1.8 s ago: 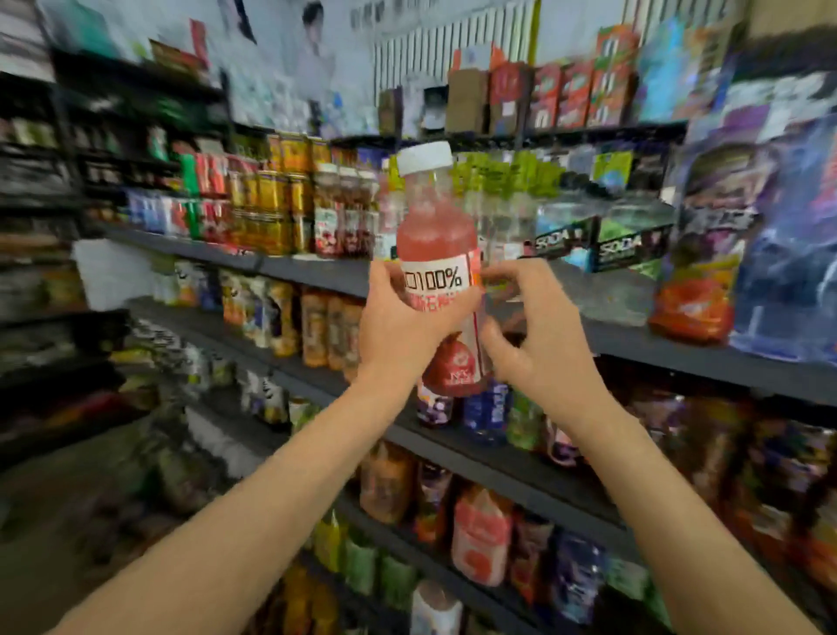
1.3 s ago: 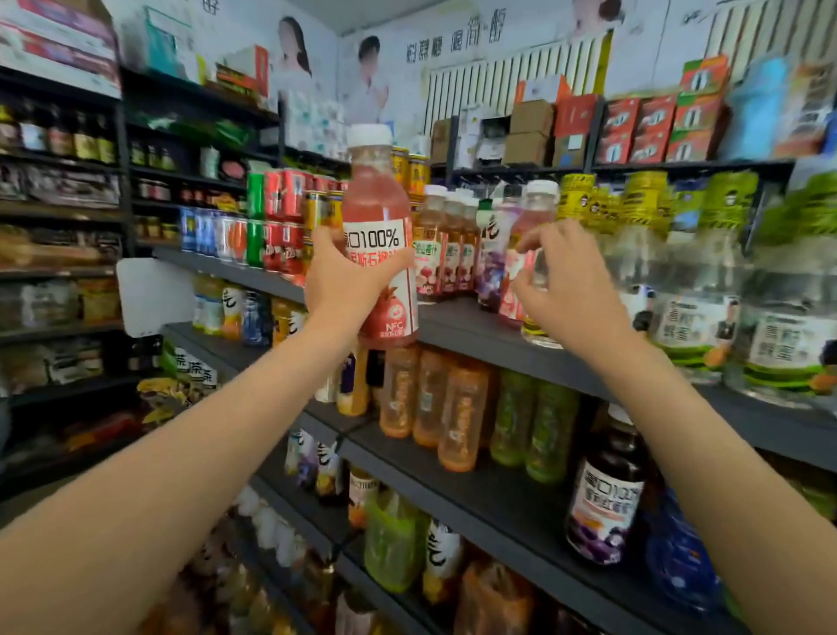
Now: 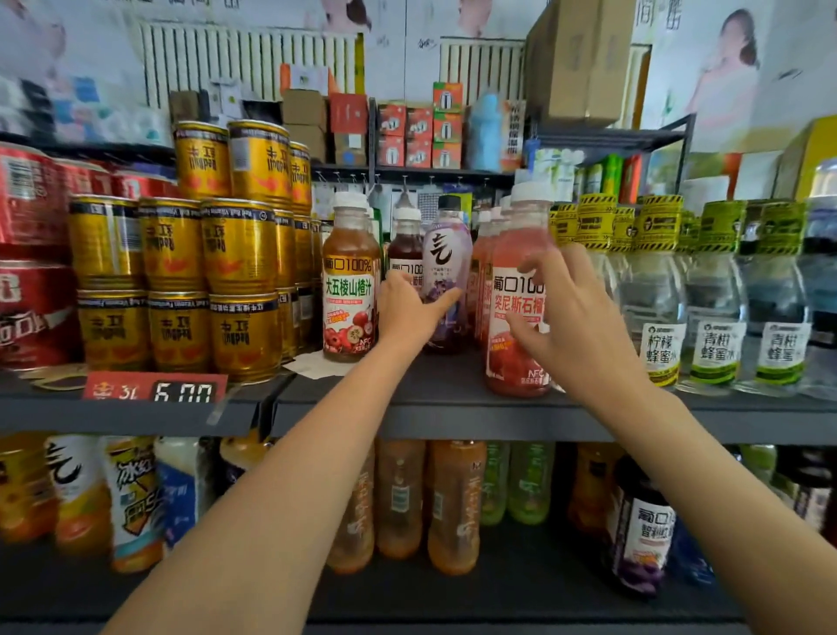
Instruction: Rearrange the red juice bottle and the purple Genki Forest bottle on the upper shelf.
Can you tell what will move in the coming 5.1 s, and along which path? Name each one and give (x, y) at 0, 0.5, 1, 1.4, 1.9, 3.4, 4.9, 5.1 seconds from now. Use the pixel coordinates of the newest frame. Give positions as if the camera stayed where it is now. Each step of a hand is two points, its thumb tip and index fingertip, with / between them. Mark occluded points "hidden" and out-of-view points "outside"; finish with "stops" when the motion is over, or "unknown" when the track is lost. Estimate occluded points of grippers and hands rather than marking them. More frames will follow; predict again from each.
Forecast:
purple Genki Forest bottle: (446, 271) (445, 265) (235, 336) outside outside outside outside outside
left hand: (457, 288)/(411, 278) (477, 293)/(429, 275) (313, 378)/(217, 311) outside outside outside outside outside
right hand: (510, 308)/(525, 272) (526, 283)/(532, 266) (181, 311)/(238, 258) outside/(114, 622) outside outside outside outside

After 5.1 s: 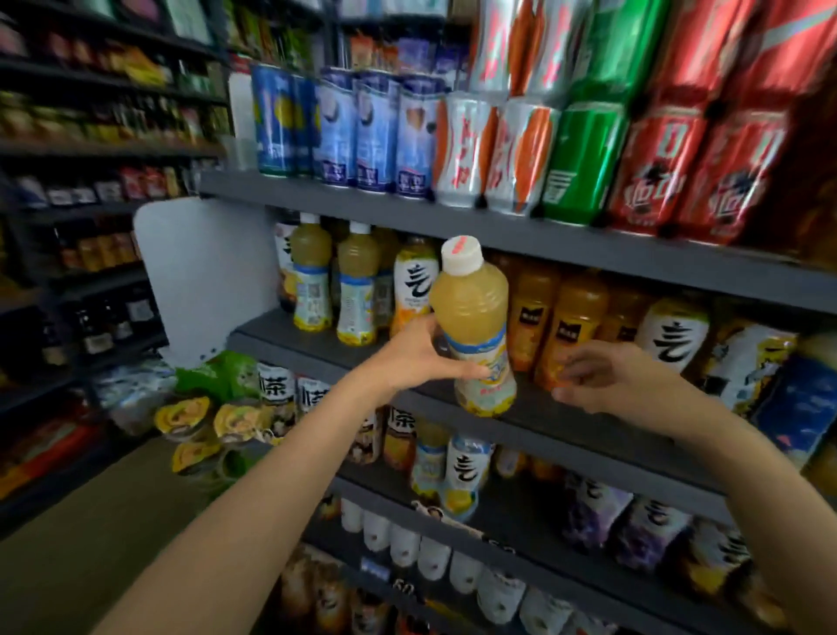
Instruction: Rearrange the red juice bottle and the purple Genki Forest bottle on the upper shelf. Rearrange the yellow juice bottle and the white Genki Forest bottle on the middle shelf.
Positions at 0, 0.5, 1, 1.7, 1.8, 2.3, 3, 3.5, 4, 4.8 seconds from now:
yellow juice bottle with blue label: (473, 330) (216, 281) (207, 285) (202, 286) (209, 288) (229, 284) (268, 263) (273, 261) (273, 261) hidden
white Genki Forest bottle with dark drink: (285, 255) (285, 255) (279, 257) (276, 267) (271, 266) (272, 278) (309, 277) (316, 288) (404, 388) outside
left hand: (487, 370)/(489, 326) (251, 310)/(234, 294) (238, 304)/(228, 298) (234, 304)/(220, 298) (237, 304)/(226, 298) (252, 301)/(228, 292) (281, 289)/(247, 254) (289, 294)/(266, 260) (357, 413)/(369, 384) outside/(625, 614)
right hand: (544, 397)/(546, 368) (286, 284)/(290, 266) (262, 235)/(268, 201) (252, 215)/(268, 212) (244, 219)/(263, 209) (252, 234)/(283, 229) (282, 230)/(318, 218) (292, 238)/(329, 231) (395, 312)/(426, 334) outside/(722, 592)

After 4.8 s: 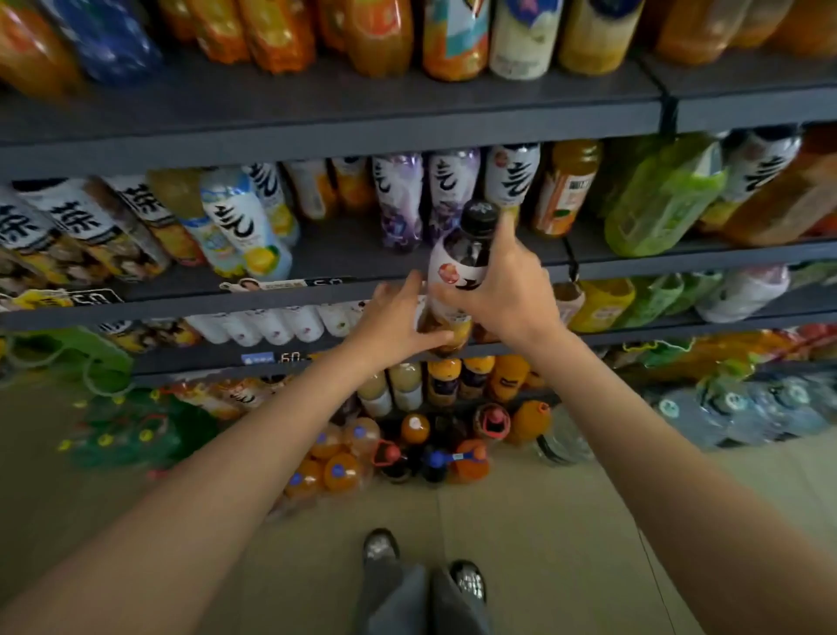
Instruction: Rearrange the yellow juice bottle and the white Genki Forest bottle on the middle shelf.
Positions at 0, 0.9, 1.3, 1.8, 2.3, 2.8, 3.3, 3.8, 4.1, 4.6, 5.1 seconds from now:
white Genki Forest bottle with dark drink: (459, 275) (532, 211) (514, 198) (558, 191) (559, 190) (549, 185) (542, 175) (537, 188) stops
white Genki Forest bottle with dark drink: (510, 179) (510, 179) (511, 178) (512, 177) (506, 178) (496, 181) (494, 182) (490, 192) stops
orange 100% juice bottle: (565, 187) (565, 187) (565, 187) (565, 187) (565, 187) (565, 187) (565, 187) (583, 177) (592, 183) (604, 190) (600, 189)
left hand: (453, 330)/(426, 281) (479, 241)/(452, 223) (465, 218)/(425, 209) (508, 232)/(518, 193) (506, 243)/(514, 196) (502, 250)/(508, 203) (503, 242)/(507, 205) (526, 253)/(545, 202) (517, 257)/(543, 204) (524, 264)/(543, 211) (521, 259)/(538, 211)
right hand: (429, 280)/(484, 215) (511, 212)/(562, 169) (493, 200)/(543, 161) (538, 197)/(584, 167) (529, 232)/(563, 220) (526, 230)/(550, 222) (522, 219)/(543, 208) (548, 196)/(591, 163) (558, 201)/(592, 179) (566, 220)/(605, 198) (565, 219)/(610, 210)

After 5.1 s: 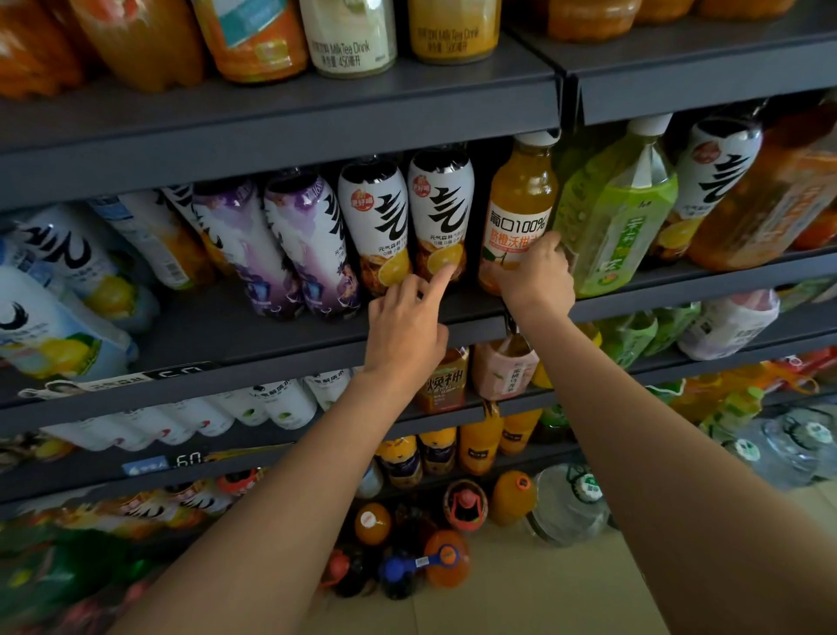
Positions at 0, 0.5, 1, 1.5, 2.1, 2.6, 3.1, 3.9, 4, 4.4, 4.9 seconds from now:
orange 100% juice bottle: (518, 217) (506, 238) stops
light blue lemon Genki Forest bottle: (46, 327) (46, 327) (46, 327) (46, 327) (11, 336) outside outside outside outside (245, 330) (145, 294)
left hand: (433, 315)/(444, 252) (459, 309)/(474, 248) (83, 195)/(112, 136) outside outside outside outside outside outside (229, 403)/(204, 328) (100, 347)/(63, 294)
right hand: (485, 259)/(542, 242) (530, 244)/(548, 250) outside/(302, 16) outside/(68, 274) outside unknown

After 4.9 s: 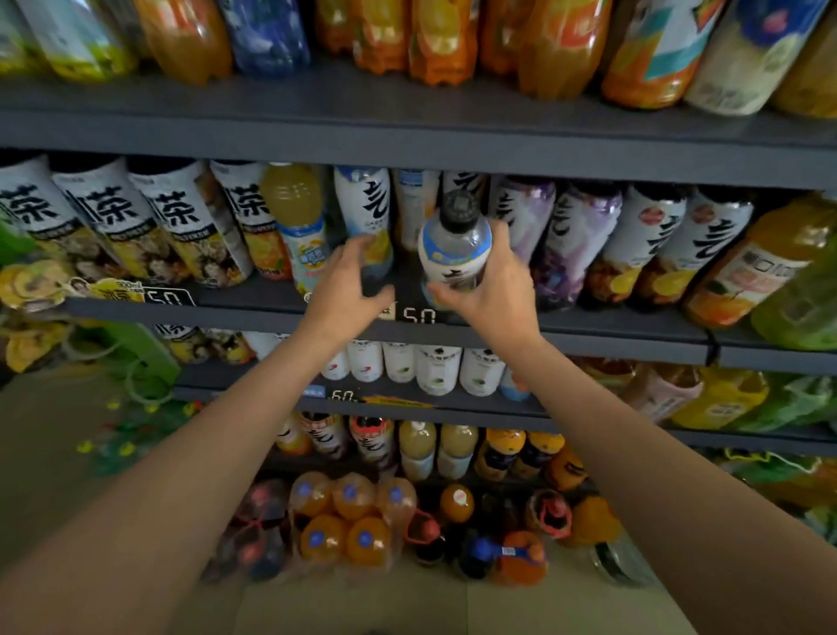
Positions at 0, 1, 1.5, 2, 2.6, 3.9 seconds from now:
light blue lemon Genki Forest bottle: (455, 251) (362, 232) (363, 230) (365, 231) (377, 228) (366, 229)
yellow juice bottle with blue label: (301, 229) (301, 229) (301, 229) (301, 229) (301, 229) outside
left hand: (392, 284)/(373, 236) (381, 267)/(350, 243) (381, 270)/(349, 248) (382, 267)/(345, 242) (398, 261)/(358, 238) (44, 14)/outside
right hand: (425, 286)/(470, 233) (396, 252)/(411, 247) (394, 181)/(428, 141) (398, 188)/(433, 171) (425, 260)/(422, 261) (60, 49)/(85, 30)

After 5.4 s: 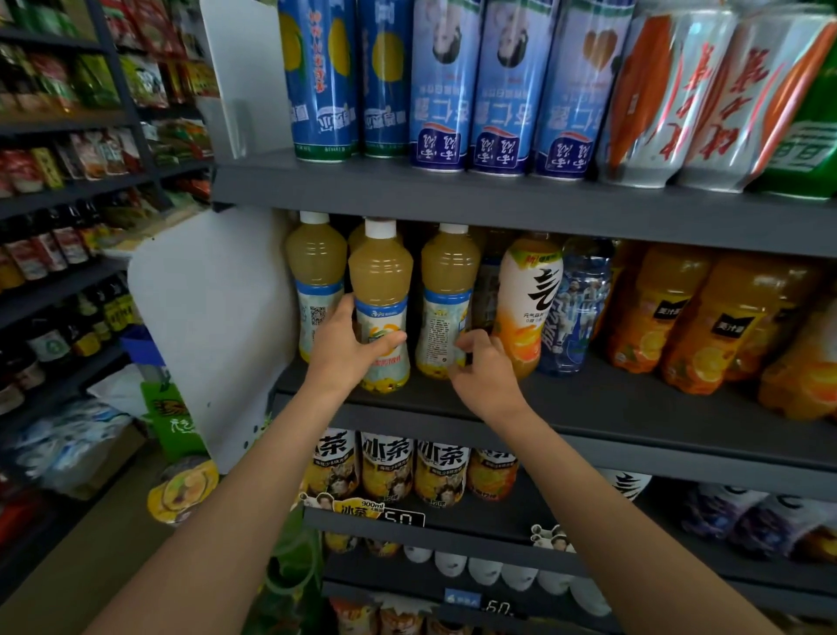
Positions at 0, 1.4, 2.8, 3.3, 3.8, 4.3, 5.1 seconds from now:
orange and white Genki Forest bottle: (527, 304) (530, 312) outside (682, 501) (671, 496) (684, 511) (684, 511)
blue sports drink bottle: (574, 305) (574, 305) (574, 305) (574, 305) (574, 305) (574, 305) (604, 327)
left hand: (404, 331)/(373, 292) (435, 372)/(431, 336) outside/(673, 598) (613, 565)/(615, 513) (607, 557)/(615, 518) (659, 436)/(636, 394) (656, 365)/(600, 322)
right hand: (454, 363)/(458, 338) (492, 330)/(543, 315) outside/(776, 622) (654, 514)/(696, 510) (644, 501)/(682, 502) (819, 542)/(816, 548) (772, 394)/(762, 392)

